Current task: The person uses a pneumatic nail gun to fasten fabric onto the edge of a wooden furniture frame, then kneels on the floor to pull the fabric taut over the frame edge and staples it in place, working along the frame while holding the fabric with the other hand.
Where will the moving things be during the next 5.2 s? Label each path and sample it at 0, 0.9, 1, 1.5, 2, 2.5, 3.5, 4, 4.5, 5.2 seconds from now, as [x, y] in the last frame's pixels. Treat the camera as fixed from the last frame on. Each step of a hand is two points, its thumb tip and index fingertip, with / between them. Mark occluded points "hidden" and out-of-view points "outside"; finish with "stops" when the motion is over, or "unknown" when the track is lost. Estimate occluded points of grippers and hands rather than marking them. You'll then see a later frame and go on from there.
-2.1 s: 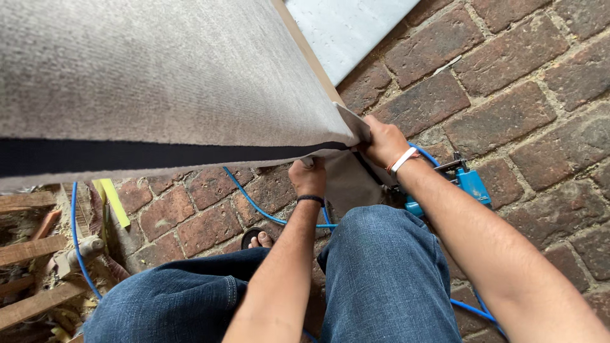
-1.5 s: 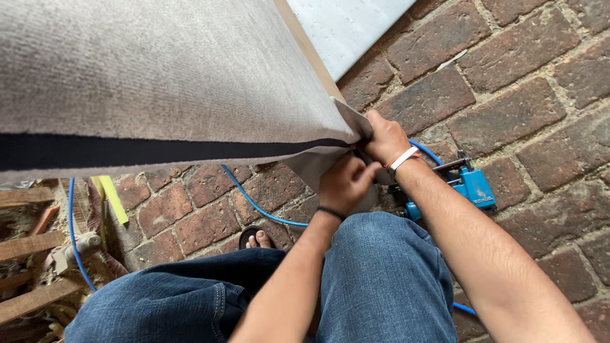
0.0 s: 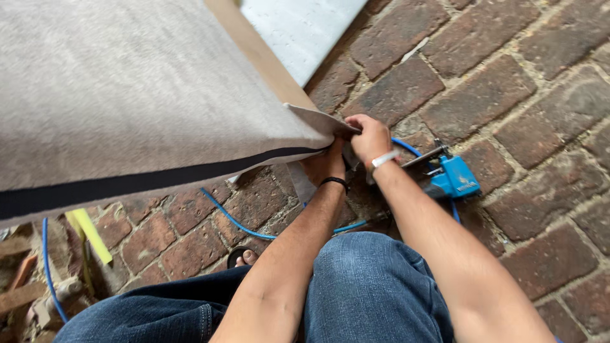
blue pneumatic staple gun: [446, 181] [437, 169] [419, 159] [381, 146] [372, 128] [367, 109] [371, 170] [373, 179] [305, 193] [283, 167]
grey upholstery fabric with black stripe: [162, 129] [159, 119] [153, 121] [151, 119] [136, 99] [115, 96] [126, 98] [179, 101] [202, 103] [153, 72]
left hand: [341, 133]/[304, 147] [341, 136]/[308, 151] [341, 137]/[310, 151] [342, 137]/[322, 149] [338, 133]/[316, 139] [341, 134]/[315, 138] [288, 148]/[284, 143] [294, 127]/[296, 119] [302, 105]/[297, 97] [303, 109]/[288, 92]
right hand: [346, 126]/[344, 110] [413, 168]/[435, 159] [407, 152]/[411, 151] [368, 138]/[366, 147] [355, 119]/[356, 132] [343, 107]/[347, 122] [357, 174]/[366, 171] [364, 185]/[377, 167] [348, 206]/[338, 168] [321, 177]/[322, 142]

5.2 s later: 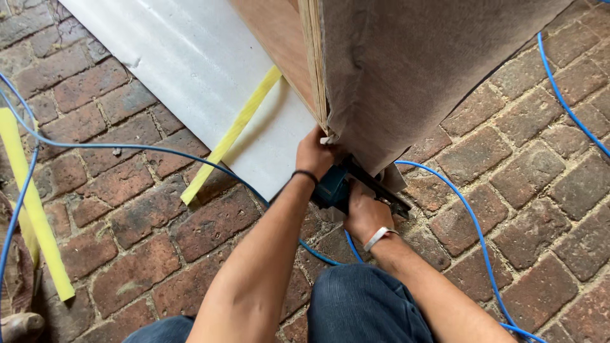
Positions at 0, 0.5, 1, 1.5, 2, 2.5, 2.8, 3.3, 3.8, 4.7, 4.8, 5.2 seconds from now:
blue pneumatic staple gun: [345, 188] [361, 202] [336, 167] [342, 176] [335, 173] [334, 184] [343, 190] [337, 195] [337, 189] [436, 209] [441, 209] hidden
grey upholstery fabric with black stripe: [405, 67] [418, 53] [421, 35] [425, 39] [412, 83] [412, 83] [412, 83] [412, 83] [412, 83] [352, 58] [349, 52] outside
left hand: [348, 147]/[333, 133] [348, 137]/[342, 132] [349, 128]/[348, 117] [344, 116]/[342, 114] [323, 113]/[312, 113] [323, 131]/[313, 134] [327, 139]/[321, 145] [312, 143]/[307, 148] [303, 160]/[297, 165] [336, 158]/[327, 146] [334, 158]/[324, 144] [341, 152]/[317, 109]
right hand: [353, 209]/[356, 178] [361, 233]/[376, 184] [341, 194]/[358, 165] [349, 210]/[371, 166] [352, 197]/[359, 173] [344, 208]/[357, 172] [358, 214]/[366, 174] [357, 214]/[360, 173] [352, 209]/[357, 175] [410, 211]/[421, 220] [413, 201]/[423, 195] [378, 67]/[346, 53]

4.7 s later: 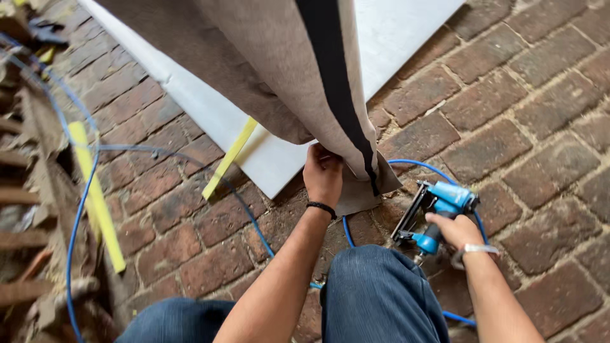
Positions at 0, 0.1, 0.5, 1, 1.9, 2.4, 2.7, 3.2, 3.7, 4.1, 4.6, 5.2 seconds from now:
blue pneumatic staple gun: [437, 212] [435, 212] hidden hidden hidden hidden hidden [489, 210] [479, 196] [530, 136] outside [529, 195]
grey upholstery fabric with black stripe: [300, 76] [293, 66] outside outside hidden hidden hidden hidden hidden hidden hidden hidden
left hand: [337, 157]/[330, 146] [333, 158]/[324, 144] [322, 156]/[301, 115] [303, 47]/outside [291, 99]/[207, 18] [246, 84]/[204, 25] [245, 107]/[252, 91] [340, 156]/[360, 158] [335, 157]/[339, 154] [325, 181]/[326, 176] [333, 161]/[334, 157] [400, 173]/[417, 162]
right hand: [420, 212]/[433, 221] [420, 201]/[435, 196] [347, 76]/[328, 60] [327, 139]/[331, 88] [266, 93]/outside [260, 67]/[239, 3] [387, 122]/[386, 112] [425, 205]/[435, 212] [416, 197]/[420, 203] [444, 133]/[437, 136] [453, 125]/[429, 122] [489, 210]/[480, 194]

